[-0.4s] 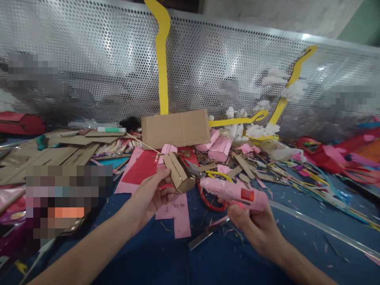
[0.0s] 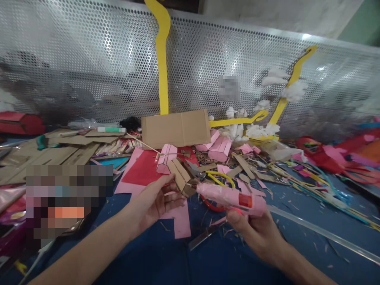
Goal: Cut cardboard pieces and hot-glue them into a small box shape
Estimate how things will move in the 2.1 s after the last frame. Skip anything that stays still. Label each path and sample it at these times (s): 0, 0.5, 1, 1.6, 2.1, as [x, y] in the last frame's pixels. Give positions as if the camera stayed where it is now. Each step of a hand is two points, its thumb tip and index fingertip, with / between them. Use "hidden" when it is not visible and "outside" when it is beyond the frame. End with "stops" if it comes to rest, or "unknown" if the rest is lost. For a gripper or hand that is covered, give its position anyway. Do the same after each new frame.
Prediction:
right hand: [225, 208]/[210, 198] [225, 208]/[221, 219] [228, 204]/[220, 208] [226, 204]/[229, 219] unknown

